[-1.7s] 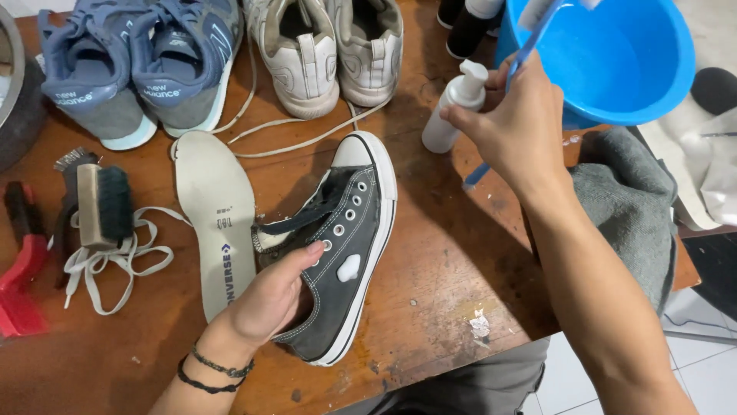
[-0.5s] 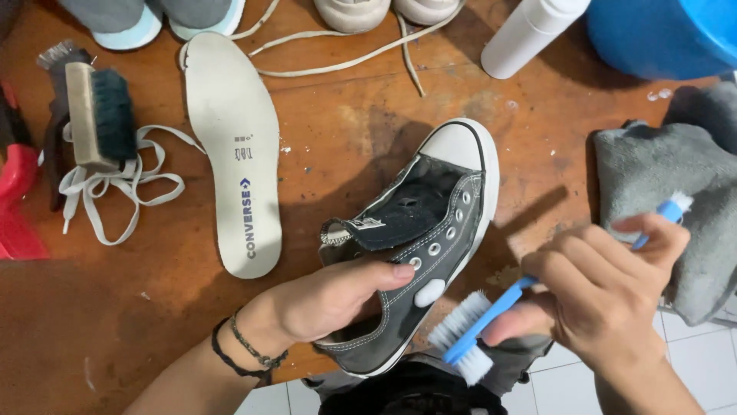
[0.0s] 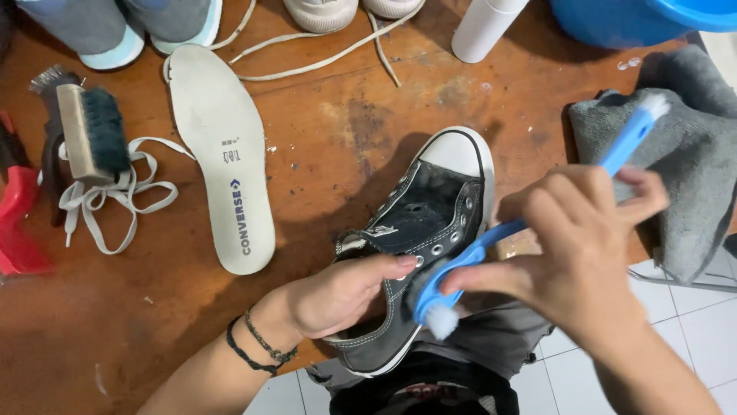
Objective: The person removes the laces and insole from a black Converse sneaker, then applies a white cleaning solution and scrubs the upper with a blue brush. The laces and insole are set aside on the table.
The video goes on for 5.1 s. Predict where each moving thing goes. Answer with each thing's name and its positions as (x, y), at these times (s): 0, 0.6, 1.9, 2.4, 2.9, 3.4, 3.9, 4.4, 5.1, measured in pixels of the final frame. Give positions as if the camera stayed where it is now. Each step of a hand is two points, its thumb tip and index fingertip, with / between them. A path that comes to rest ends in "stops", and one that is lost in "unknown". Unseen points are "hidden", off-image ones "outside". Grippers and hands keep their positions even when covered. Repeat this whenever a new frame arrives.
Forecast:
blue brush with white bristles: (532, 219) (533, 231) (542, 218) (528, 223) (534, 223) (534, 215) (540, 206) (554, 193) (561, 197)
left hand: (412, 263)/(448, 287) (405, 262)/(447, 269) (388, 261)/(415, 259) (398, 261)/(439, 263) (403, 259)/(446, 276) (400, 261)/(443, 264) (397, 260)/(442, 259) (400, 260)/(443, 256) (395, 258)/(423, 255)
right hand: (433, 300)/(512, 233) (454, 292)/(526, 234) (466, 284)/(536, 226) (457, 286)/(526, 231) (455, 282)/(529, 225) (467, 283)/(530, 217) (475, 267)/(535, 204) (477, 262)/(541, 207) (470, 272)/(538, 217)

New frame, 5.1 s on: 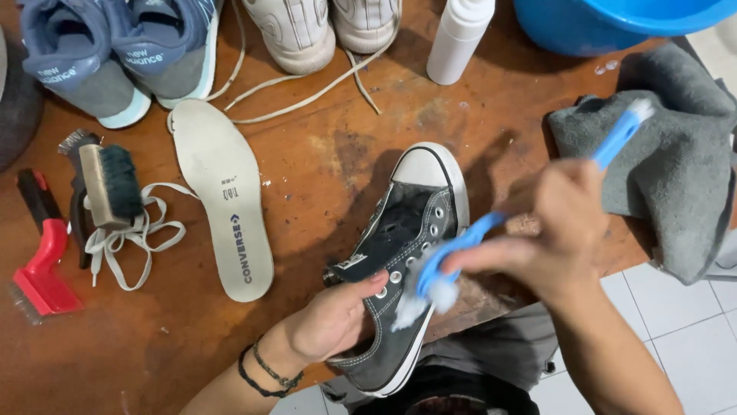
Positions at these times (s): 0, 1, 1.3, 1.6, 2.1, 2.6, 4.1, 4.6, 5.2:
blue brush with white bristles: (524, 207) (495, 233) (501, 218) (522, 198) (509, 213) (502, 219) (504, 212) (507, 196) (488, 216)
left hand: (382, 274)/(414, 270) (383, 278)/(421, 254) (383, 274)/(430, 260) (383, 273)/(429, 263) (382, 274)/(425, 269) (382, 271)/(428, 264) (373, 274)/(407, 265) (360, 295)/(387, 269) (381, 272)/(425, 252)
right hand: (445, 285)/(506, 227) (442, 306)/(485, 235) (440, 302)/(494, 234) (444, 285)/(503, 223) (436, 297)/(495, 234) (437, 293)/(491, 228) (448, 281)/(498, 214) (447, 269)/(501, 203) (435, 301)/(481, 226)

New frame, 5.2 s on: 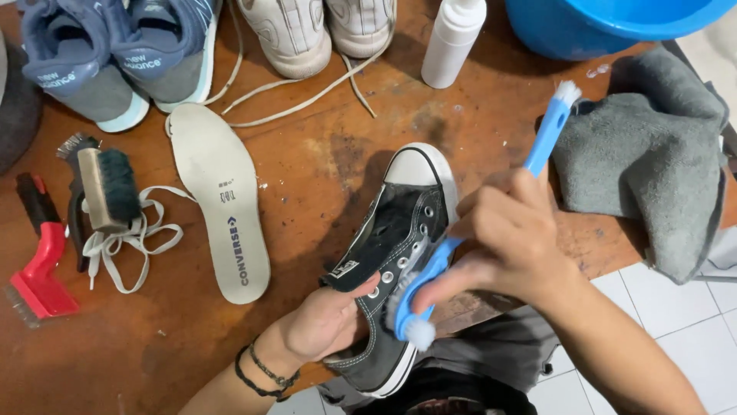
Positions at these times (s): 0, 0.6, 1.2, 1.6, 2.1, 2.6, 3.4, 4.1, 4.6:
blue brush with white bristles: (481, 217) (497, 200) (517, 184) (480, 235) (483, 226) (479, 234) (480, 225) (515, 176) (512, 186)
left hand: (377, 274)/(420, 254) (375, 278)/(405, 266) (374, 278)/(407, 262) (379, 276)/(419, 260) (375, 279)/(411, 260) (376, 280)/(410, 260) (374, 275)/(418, 260) (370, 272)/(403, 262) (370, 273)/(402, 284)
right hand: (430, 301)/(475, 227) (433, 294)/(486, 224) (448, 267)/(506, 212) (429, 308)/(473, 235) (437, 295)/(480, 223) (430, 303)/(475, 229) (433, 291)/(478, 222) (445, 265)/(493, 202) (443, 279)/(496, 213)

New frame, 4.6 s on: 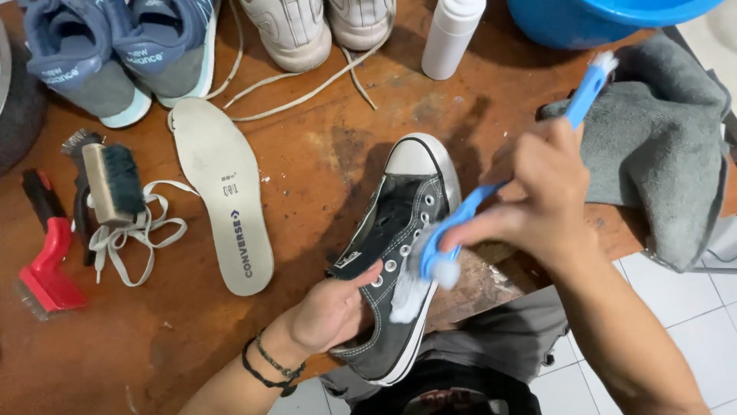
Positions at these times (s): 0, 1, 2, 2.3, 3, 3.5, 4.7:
blue brush with white bristles: (511, 175) (494, 197) (484, 214) (478, 218) (508, 175) (512, 166) (552, 82)
left hand: (372, 264)/(403, 275) (377, 262)/(417, 250) (375, 266)/(411, 245) (375, 264)/(408, 249) (366, 262)/(388, 283) (374, 264)/(407, 259) (346, 273)/(377, 314)
right hand: (444, 267)/(495, 202) (436, 277)/(480, 205) (438, 275)/(501, 215) (429, 291)/(472, 219) (445, 270)/(492, 198) (449, 263)/(502, 196) (516, 85)/(511, 72)

